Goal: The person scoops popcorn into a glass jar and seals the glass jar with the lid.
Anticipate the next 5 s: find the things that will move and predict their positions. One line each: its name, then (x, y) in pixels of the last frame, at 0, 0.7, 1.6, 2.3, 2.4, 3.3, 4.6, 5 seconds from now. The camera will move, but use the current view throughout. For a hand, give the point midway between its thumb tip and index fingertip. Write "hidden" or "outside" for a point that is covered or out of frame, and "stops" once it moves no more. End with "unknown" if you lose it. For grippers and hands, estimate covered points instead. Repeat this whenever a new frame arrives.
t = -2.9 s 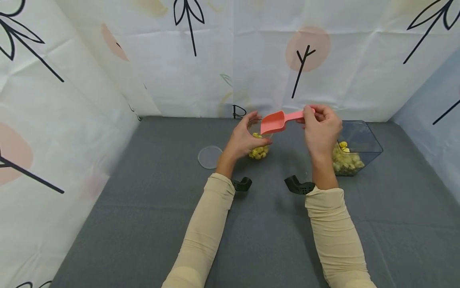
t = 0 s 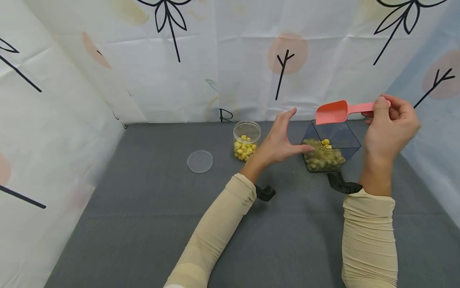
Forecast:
pink plastic scoop: (345, 110) (349, 122) (345, 130) (340, 135) (337, 138) (336, 140) (344, 138) (345, 137)
left hand: (306, 127) (322, 132) (328, 134) stops
right hand: (384, 96) (373, 103) (358, 110) (348, 117) (346, 119) (347, 122) (362, 122) (367, 124)

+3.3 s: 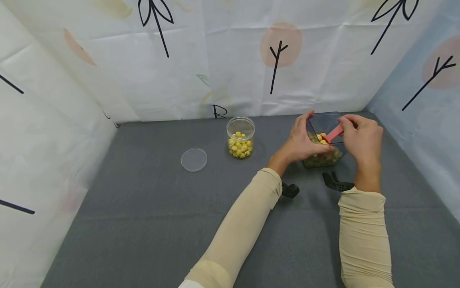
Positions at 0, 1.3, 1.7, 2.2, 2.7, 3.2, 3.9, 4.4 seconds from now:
pink plastic scoop: (332, 135) (340, 132) (341, 132) (345, 131) (349, 128) (353, 126) (352, 122) (349, 119)
scoopful of yellow popcorn: (322, 138) (327, 138) (326, 137) (328, 134) (332, 131) (336, 127) (335, 123) (332, 119)
right hand: (344, 116) (359, 116) (365, 117) (367, 117) (375, 118) (382, 114) (379, 111) (377, 108)

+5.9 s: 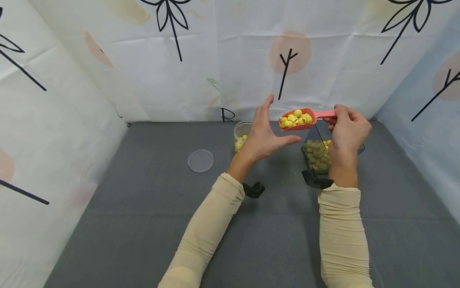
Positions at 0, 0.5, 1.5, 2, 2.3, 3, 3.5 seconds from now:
pink plastic scoop: (311, 117) (297, 116) (281, 120) (277, 122) (275, 123) (270, 121) (269, 120)
scoopful of yellow popcorn: (296, 119) (281, 119) (267, 123) (264, 125) (262, 126) (247, 131) hidden
left hand: (287, 114) (269, 114) (255, 124) stops
right hand: (337, 104) (321, 103) (303, 107) (298, 108) (296, 109) (288, 105) (288, 105)

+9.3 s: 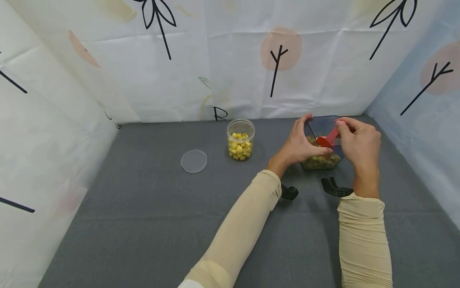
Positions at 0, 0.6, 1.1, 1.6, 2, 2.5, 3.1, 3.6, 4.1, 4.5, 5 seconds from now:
pink plastic scoop: (329, 139) (328, 140) (327, 140) (329, 139) (332, 139) (332, 138) (336, 138) (336, 137) (338, 138) (340, 137) (345, 135)
right hand: (340, 118) (339, 121) (338, 122) (345, 119) (350, 118) (352, 118) (358, 118) (356, 119) (360, 121) (362, 122) (370, 124)

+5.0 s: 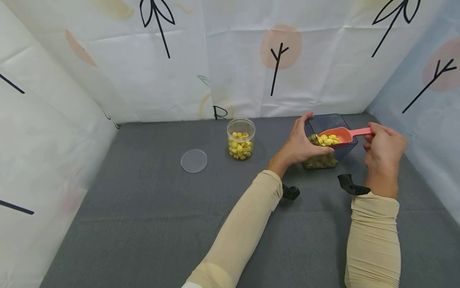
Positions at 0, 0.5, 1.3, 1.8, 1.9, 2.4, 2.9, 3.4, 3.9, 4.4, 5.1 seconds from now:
pink plastic scoop: (346, 134) (344, 135) (352, 133) (355, 129) (355, 129) (352, 123) (335, 116) (314, 112) (291, 111) (275, 116) (266, 119)
scoopful of yellow popcorn: (328, 140) (329, 140) (335, 137) (338, 133) (337, 131) (332, 126) (317, 119) (296, 117) (275, 116) (260, 120) (253, 124)
left hand: (324, 130) (324, 130) (324, 130) (323, 130) (323, 130) (319, 124) (308, 115) (287, 110) (264, 111) (251, 116) (247, 124)
right hand: (372, 123) (365, 123) (378, 122) (383, 119) (382, 118) (379, 112) (362, 104) (337, 100) (314, 100) (297, 103) (288, 104)

